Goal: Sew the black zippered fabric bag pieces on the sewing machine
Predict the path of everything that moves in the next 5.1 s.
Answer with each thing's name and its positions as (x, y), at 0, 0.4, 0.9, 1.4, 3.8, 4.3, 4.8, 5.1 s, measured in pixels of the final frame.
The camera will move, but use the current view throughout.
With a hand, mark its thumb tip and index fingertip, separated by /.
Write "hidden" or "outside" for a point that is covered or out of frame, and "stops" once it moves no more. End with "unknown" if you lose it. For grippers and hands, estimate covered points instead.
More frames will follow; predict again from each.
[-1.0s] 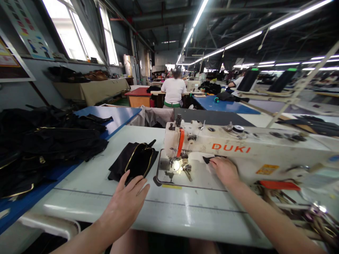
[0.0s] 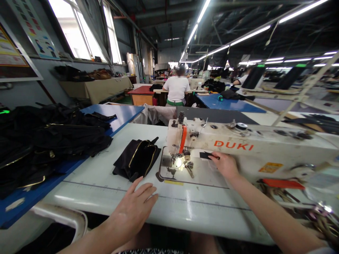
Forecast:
black zippered fabric bag: (138, 159) (138, 159) (138, 159) (138, 155) (165, 154) (164, 152) (164, 153) (170, 159)
small black fabric strip: (212, 156) (216, 155) (157, 206) hidden hidden hidden hidden hidden
left hand: (153, 205)/(159, 199) (160, 204)/(168, 199) (161, 200)/(170, 197) (143, 171)/(150, 166) (167, 170)/(174, 168) (168, 167)/(173, 164) (172, 171)/(176, 169) (171, 174)/(175, 172)
right hand: (211, 156)/(210, 156) (217, 155)/(217, 160) (159, 207)/(157, 206) (156, 169)/(147, 163) (190, 156)/(189, 162) (185, 157)/(184, 159) (185, 154)/(184, 154) (193, 158)/(192, 159)

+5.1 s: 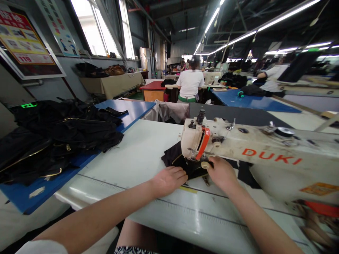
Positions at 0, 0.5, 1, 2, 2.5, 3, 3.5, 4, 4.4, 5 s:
black zippered fabric bag: (183, 162) (189, 167) (186, 167) (190, 166) (188, 166) stops
left hand: (183, 180)/(188, 177) (167, 183)/(169, 183) (178, 175)/(181, 172) (173, 174)/(177, 173) (164, 167)/(168, 167) (179, 174)/(178, 174) (177, 178)/(180, 178) (176, 179)/(179, 178) (175, 181)/(177, 180) (173, 178)/(179, 178)
right hand: (209, 164)/(207, 163) (209, 174)/(207, 170) (194, 177)/(189, 174) (198, 176)/(188, 171) (188, 182)/(182, 175) (191, 165)/(191, 171) (190, 168)/(192, 176) (190, 176)/(186, 177) (193, 180)/(182, 175) (193, 178)/(183, 173)

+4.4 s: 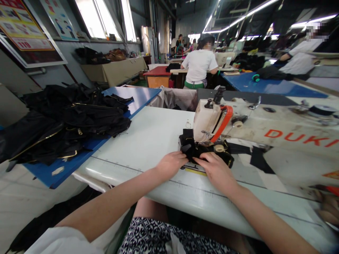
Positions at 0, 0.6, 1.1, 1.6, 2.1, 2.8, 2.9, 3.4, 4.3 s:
left hand: (185, 164)/(187, 164) (184, 161)/(189, 162) (184, 162)/(190, 161) (189, 164)/(196, 158) (193, 159)/(197, 158) stops
right hand: (204, 164)/(193, 159) (204, 162)/(194, 157) (204, 163)/(195, 158) (202, 164)/(195, 159) (205, 163)/(198, 158) stops

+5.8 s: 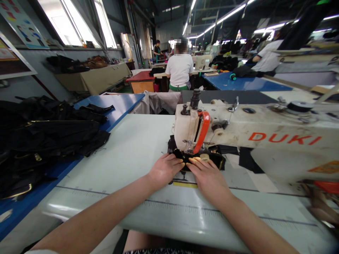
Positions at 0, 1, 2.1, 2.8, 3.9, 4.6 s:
black zippered fabric bag: (191, 157) (191, 156) (191, 155) (191, 155) (191, 155) (157, 132)
left hand: (182, 169)/(184, 165) (182, 167)/(184, 163) (180, 165)/(183, 162) (180, 165)/(183, 162) (179, 164)/(183, 162) (164, 146)/(165, 148)
right hand: (196, 171)/(187, 165) (195, 170)/(187, 162) (194, 169)/(187, 163) (193, 170)/(187, 162) (194, 170)/(187, 162) (202, 167)/(195, 159)

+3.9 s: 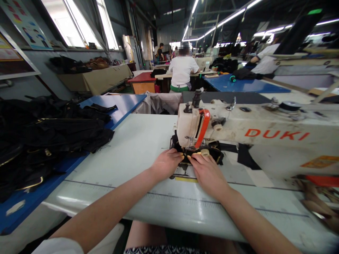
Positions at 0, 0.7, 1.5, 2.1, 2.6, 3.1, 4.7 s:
black zippered fabric bag: (192, 152) (160, 130) (128, 151) (90, 214) (91, 238) (102, 239) outside
left hand: (181, 160)/(184, 159) (167, 143)/(167, 146) (132, 141)/(135, 143) (59, 176)/(77, 167) (65, 197)/(68, 191) (78, 199)/(88, 192) outside/(136, 252)
right hand: (195, 166)/(188, 159) (202, 163)/(196, 156) (167, 176)/(163, 164) (144, 177)/(142, 168) (137, 196)/(133, 184) (133, 220)/(128, 208) unknown

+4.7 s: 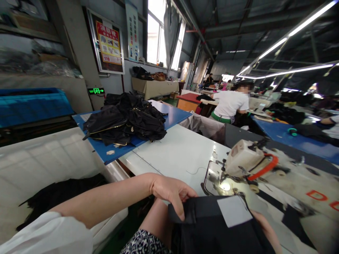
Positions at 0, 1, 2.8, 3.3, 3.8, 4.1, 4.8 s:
black zippered fabric bag: (220, 227) (215, 237) (225, 252) (204, 239) (200, 227) (162, 149) (185, 172)
left hand: (185, 229)/(205, 217) (216, 239)/(214, 225) outside/(224, 253) outside/(208, 253) (191, 198)/(197, 201) (192, 157)/(192, 160) (215, 185)/(213, 186)

